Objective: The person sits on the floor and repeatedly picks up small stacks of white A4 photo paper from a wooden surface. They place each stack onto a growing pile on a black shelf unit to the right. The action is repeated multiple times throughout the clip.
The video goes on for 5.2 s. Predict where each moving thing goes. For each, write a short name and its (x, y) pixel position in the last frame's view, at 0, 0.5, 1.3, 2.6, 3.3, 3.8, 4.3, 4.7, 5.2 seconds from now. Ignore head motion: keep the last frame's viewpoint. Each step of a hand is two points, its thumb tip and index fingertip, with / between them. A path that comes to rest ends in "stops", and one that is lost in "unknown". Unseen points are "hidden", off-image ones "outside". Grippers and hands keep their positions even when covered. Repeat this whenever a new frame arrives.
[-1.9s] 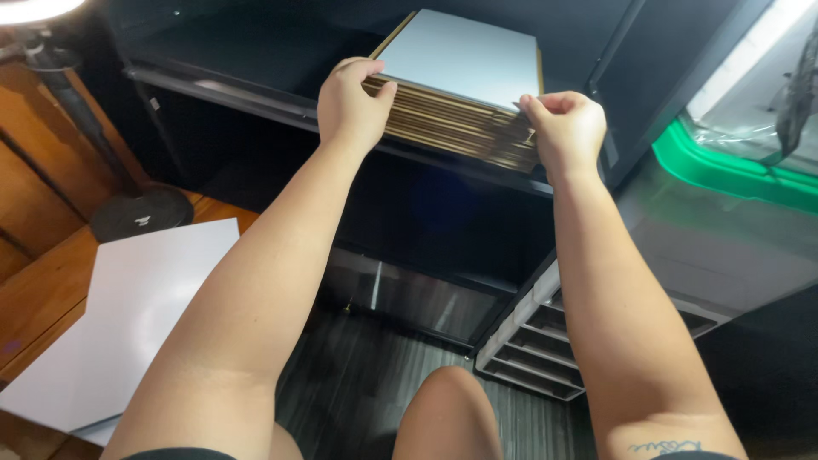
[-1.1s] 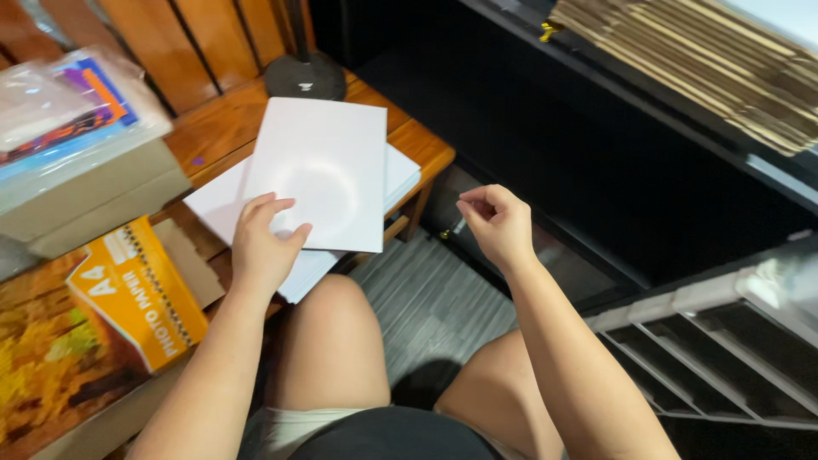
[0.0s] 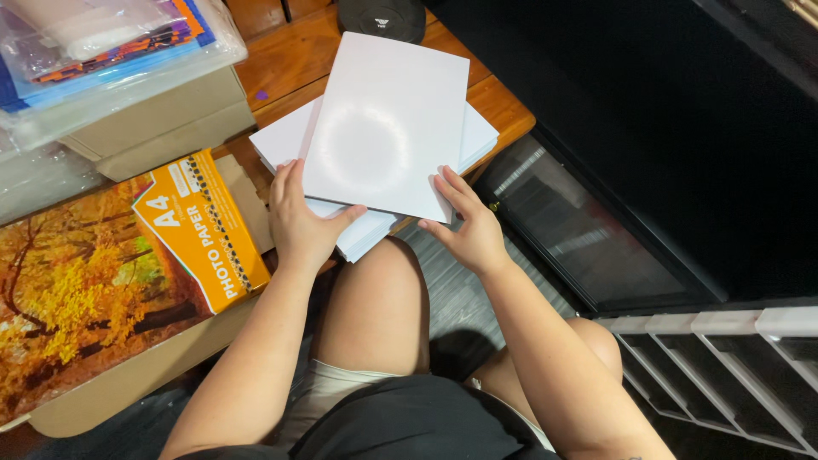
thin stack of white photo paper: (389, 125) (387, 125) (383, 121) (390, 124) (389, 125) (394, 124) (401, 126) stops
left hand: (362, 210)/(299, 162) (361, 210)/(300, 164) (351, 199)/(299, 164) (362, 211)/(310, 162) (361, 211)/(323, 174) (364, 211)/(334, 182) (356, 210)/(350, 191) (348, 183)/(316, 163) (351, 203)/(325, 162)
right hand: (417, 224)/(436, 178) (419, 220)/(436, 179) (425, 210)/(436, 182) (444, 196)/(463, 175) (444, 197)/(463, 175) (453, 196)/(470, 173) (462, 193)/(473, 175) (471, 187)/(468, 175) (469, 193)/(472, 173)

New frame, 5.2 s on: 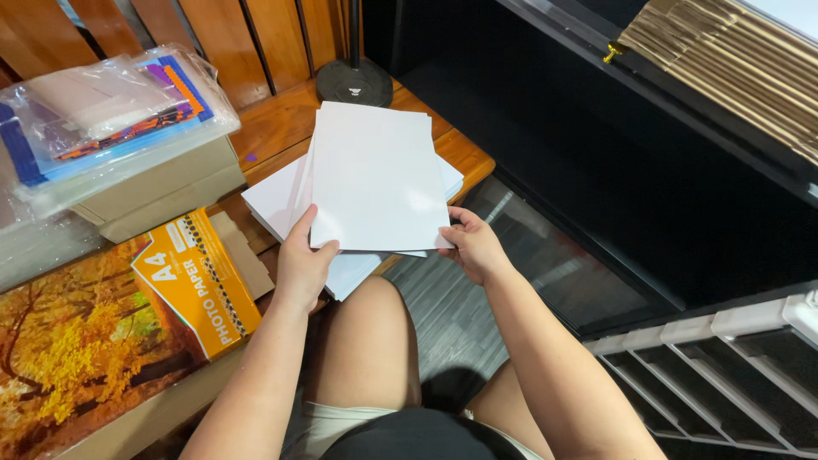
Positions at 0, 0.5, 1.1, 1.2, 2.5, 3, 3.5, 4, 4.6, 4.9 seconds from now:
thin stack of white photo paper: (378, 178) (399, 152) outside outside outside outside outside outside outside outside
left hand: (336, 243)/(310, 209) (362, 230)/(320, 181) (582, 100)/outside (637, 67)/outside outside (792, 9)/outside (771, 17)/outside (781, 13)/outside (784, 12)/outside (773, 6)/outside
right hand: (441, 228)/(442, 211) (475, 210)/(477, 187) (765, 121)/(784, 82) outside outside outside outside outside outside outside

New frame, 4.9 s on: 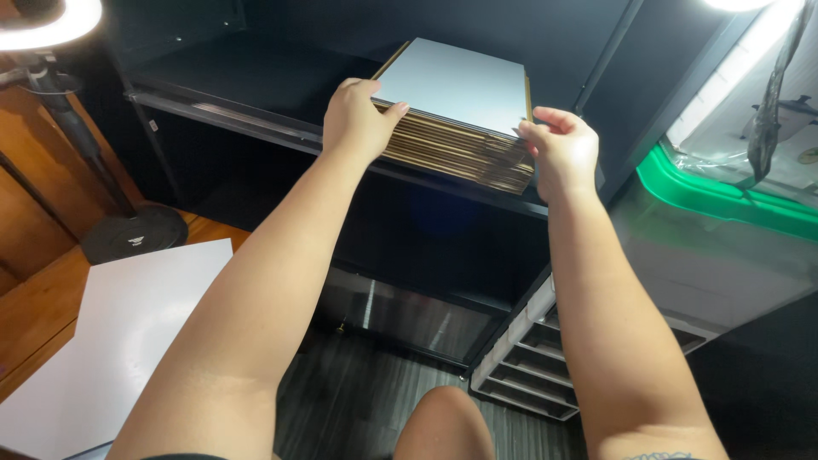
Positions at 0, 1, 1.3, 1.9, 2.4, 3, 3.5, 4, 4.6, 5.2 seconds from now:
thin stack of white photo paper: (458, 84) (425, 124) stops
thin stack of white photo paper: (143, 326) (143, 326) (137, 338) (127, 341) (129, 339) (129, 339) (129, 339) (126, 336) (128, 338) (137, 336)
left hand: (403, 103)/(376, 85) (133, 431)/(55, 417) (133, 434)/(45, 421) (146, 429)/(44, 420) (143, 434)/(46, 420) (144, 433)/(47, 419) (146, 433)/(47, 420) (128, 427)/(43, 420) (129, 432)/(21, 414) (131, 432)/(63, 416)
right hand: (519, 124)/(534, 111) (282, 325)/(275, 321) (227, 391)/(221, 352) (216, 408)/(218, 358) (212, 406)/(219, 358) (212, 404)/(221, 357) (214, 399)/(223, 357) (216, 390)/(225, 359) (235, 360)/(252, 331) (239, 363)/(256, 334)

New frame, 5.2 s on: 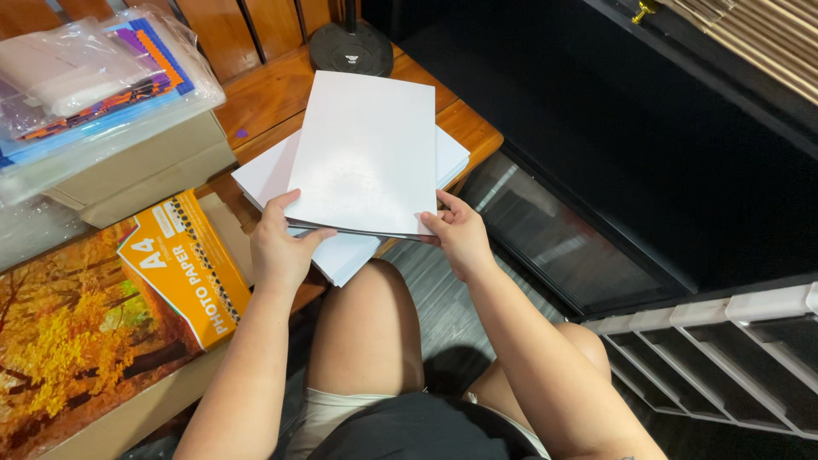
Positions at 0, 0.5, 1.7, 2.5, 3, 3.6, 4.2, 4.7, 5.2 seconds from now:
thin stack of white photo paper: (366, 152) (377, 157) (380, 158) (379, 156) (376, 150) (373, 153) (374, 121) outside outside
left hand: (335, 231)/(293, 195) (326, 238)/(317, 217) (328, 240)/(328, 220) (339, 238)/(326, 215) (337, 230)/(315, 199) (318, 222)/(293, 190) (300, 211)/(290, 170) (487, 98)/(438, 5) outside
right hand: (423, 214)/(438, 194) (438, 208)/(449, 189) (449, 206)/(448, 201) (449, 207)/(444, 201) (443, 204)/(441, 198) (436, 212)/(437, 192) (454, 187)/(455, 159) (694, 89)/(694, 46) outside

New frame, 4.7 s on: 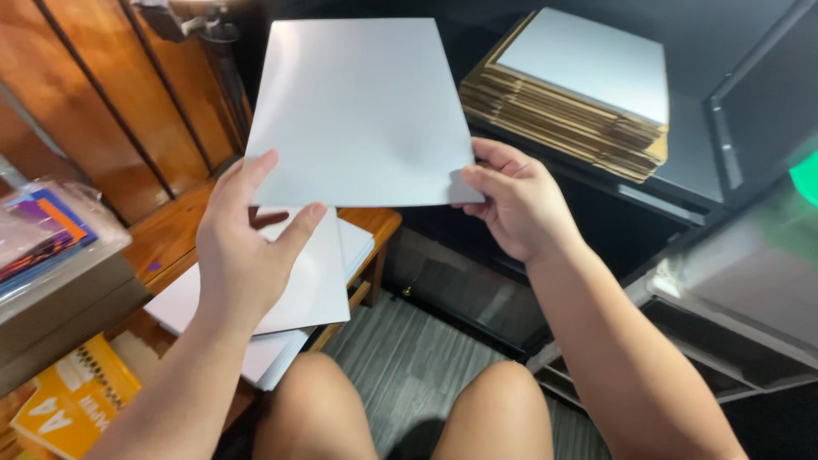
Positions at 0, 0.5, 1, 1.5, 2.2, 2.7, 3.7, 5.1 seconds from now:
thin stack of white photo paper: (358, 112) (559, 26) (611, 33) (612, 43) (605, 53) (601, 57) (598, 60) hidden
left hand: (319, 207)/(269, 157) (495, 76)/(467, 17) (540, 66)/(522, 20) (546, 68)/(531, 33) (539, 76)/(520, 46) (541, 76)/(513, 51) (541, 76)/(514, 53) (260, 349)/(190, 325)
right hand: (465, 172)/(461, 145) (645, 98)/(647, 75) (670, 97)/(682, 81) (663, 95)/(671, 81) (656, 102)/(660, 93) (656, 102)/(666, 91) (653, 103)/(667, 91) (337, 322)/(336, 293)

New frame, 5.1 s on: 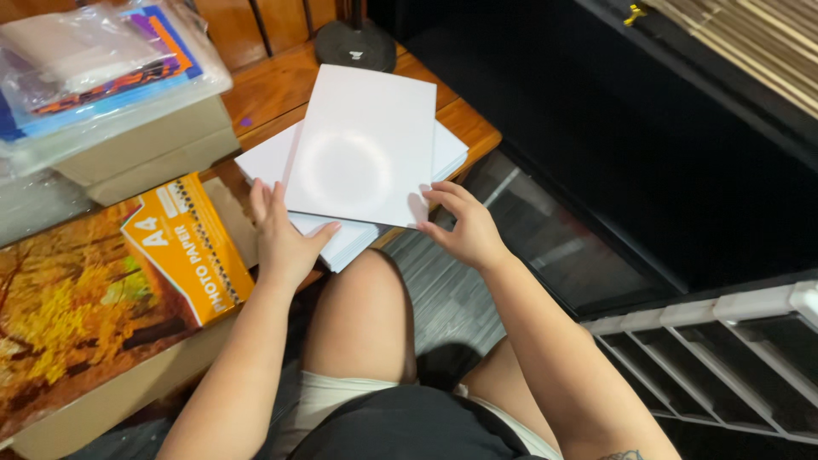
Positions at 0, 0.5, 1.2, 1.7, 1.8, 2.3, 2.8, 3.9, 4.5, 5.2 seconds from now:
left hand: (338, 228)/(279, 185) (342, 222)/(284, 178) (358, 223)/(300, 176) stops
right hand: (419, 225)/(425, 194) (398, 230)/(411, 193) stops

